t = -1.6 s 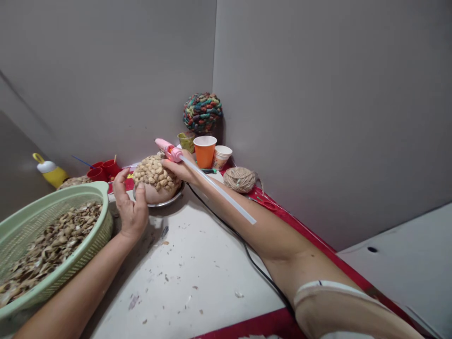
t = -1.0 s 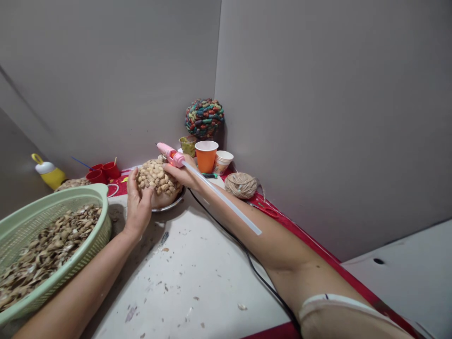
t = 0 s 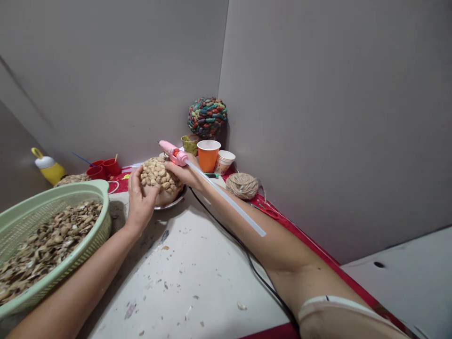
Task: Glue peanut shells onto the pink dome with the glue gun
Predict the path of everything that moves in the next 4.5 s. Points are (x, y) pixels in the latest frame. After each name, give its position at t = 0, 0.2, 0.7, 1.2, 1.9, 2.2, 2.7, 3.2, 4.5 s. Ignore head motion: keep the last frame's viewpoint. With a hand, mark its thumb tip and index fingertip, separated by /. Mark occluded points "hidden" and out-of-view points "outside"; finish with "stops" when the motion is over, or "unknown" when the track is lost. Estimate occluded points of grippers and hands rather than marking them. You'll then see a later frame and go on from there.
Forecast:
pink hot glue gun with glue stick: (174, 153) (175, 153) (176, 152) (202, 144) (221, 196) (224, 207) (218, 224) (215, 230) (213, 233)
left hand: (157, 186)/(145, 167) (158, 187)/(145, 166) (180, 219)/(158, 188) (198, 258)/(220, 253) unknown
right hand: (165, 163)/(175, 168) (166, 163)/(175, 167) (166, 163)/(174, 167) (183, 154)/(186, 159) (202, 203)/(199, 214) (208, 212)/(207, 224) (199, 237)/(201, 249) (197, 244)/(201, 253) (192, 244)/(198, 253)

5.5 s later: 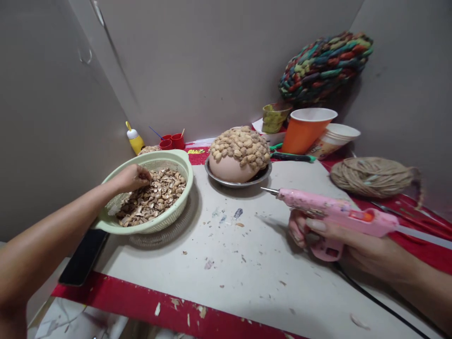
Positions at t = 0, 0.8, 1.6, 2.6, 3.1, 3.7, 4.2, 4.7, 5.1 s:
pink hot glue gun with glue stick: (338, 214) (355, 224) (345, 202) (353, 214) (389, 214) (341, 203) (317, 207) (336, 204) (334, 206)
peanut shell piece: hidden (238, 190) (306, 216) (314, 231) (316, 223) (301, 224) (301, 228) (311, 225) (300, 219)
left hand: (153, 185)/(151, 183) (246, 195)/(235, 191) (325, 227)/(300, 216) (326, 238)/(287, 221) (327, 228)/(291, 212) (309, 226)/(285, 216) (317, 236)/(293, 225) (319, 230)/(292, 214) (308, 223)/(283, 202)
right hand: (303, 219)/(298, 230) (311, 235)/(312, 241) (314, 214)/(306, 211) (315, 230)/(310, 233) (333, 227)/(324, 227) (308, 216)/(305, 220) (299, 226)/(286, 217) (314, 215)/(330, 228) (305, 220)/(298, 220)

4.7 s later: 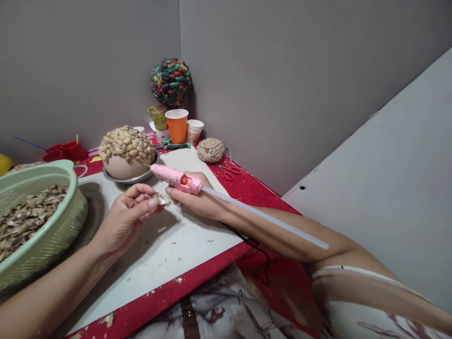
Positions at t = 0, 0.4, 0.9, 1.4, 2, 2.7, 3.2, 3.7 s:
pink hot glue gun with glue stick: (177, 179) (175, 181) (175, 181) (181, 172) (173, 186) (175, 188) (177, 188) (179, 188)
peanut shell piece: (161, 200) (159, 197) (159, 195) (148, 191) (160, 203) (158, 202) (139, 183) (140, 183)
left hand: (161, 201)/(153, 196) (157, 199)/(150, 189) (154, 196)/(148, 187) (149, 193)/(143, 187) (161, 202)/(157, 205) (157, 202)/(152, 202) (139, 183)/(134, 184) (139, 182)/(131, 179)
right hand: (168, 191)/(178, 196) (160, 197)/(163, 198) (161, 197)/(168, 200) (165, 187)/(169, 188) (156, 202)/(160, 199) (158, 203)/(164, 200) unknown

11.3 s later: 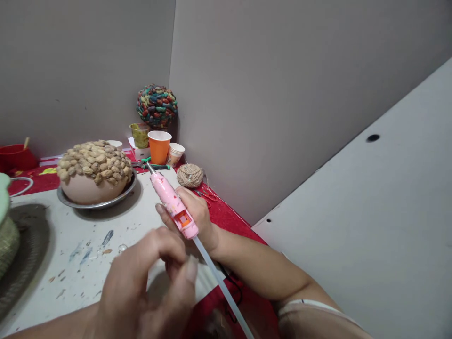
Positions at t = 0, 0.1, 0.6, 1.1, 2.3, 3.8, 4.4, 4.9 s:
pink hot glue gun with glue stick: (174, 204) (176, 203) (173, 200) (169, 203) (177, 190) (172, 195) (168, 195) (168, 190)
left hand: (190, 252)/(181, 274) (180, 229)/(172, 253) (186, 217)/(192, 225) (185, 217)/(187, 229) (209, 243)/(206, 263) (179, 216)/(195, 238) (172, 216)/(185, 239) (168, 206)/(197, 228)
right hand: (158, 210)/(171, 213) (162, 205)/(173, 210) (167, 198)/(174, 205) (167, 199)/(172, 207) (171, 191)/(178, 197) (172, 191)/(172, 199) (169, 192)/(169, 200) (165, 191)/(170, 195)

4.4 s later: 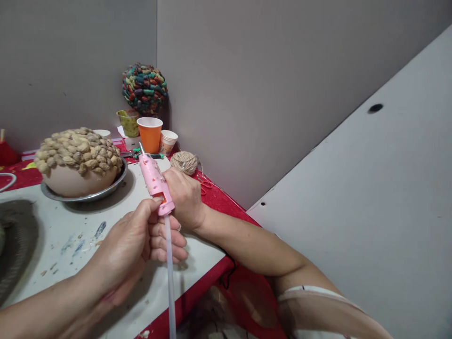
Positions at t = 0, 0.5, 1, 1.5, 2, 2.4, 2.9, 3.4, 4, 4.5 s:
pink hot glue gun with glue stick: (157, 184) (159, 179) (161, 176) (162, 175) (161, 175) (166, 172) (177, 172) (157, 210) (159, 204) (152, 206)
peanut shell piece: (116, 241) (116, 241) (116, 241) (116, 241) (116, 241) (116, 241) (116, 241) (114, 244) (105, 223) (105, 221)
left hand: (163, 204)/(176, 227) (157, 195)/(188, 215) (189, 216)/(191, 235) (193, 216)/(189, 236) (185, 215)/(187, 232) (184, 202)/(197, 237) (164, 289)/(154, 315) (112, 254)/(114, 247) (108, 228)/(102, 223) (102, 228)/(102, 219)
right hand: (159, 181)/(160, 189) (155, 181)/(161, 184) (158, 179)/(163, 183) (154, 180)/(162, 182) (155, 178)/(163, 182) (150, 182)/(164, 186) (160, 190)/(164, 196) (148, 240)/(154, 240) (149, 232)/(155, 233) (138, 233)/(148, 232)

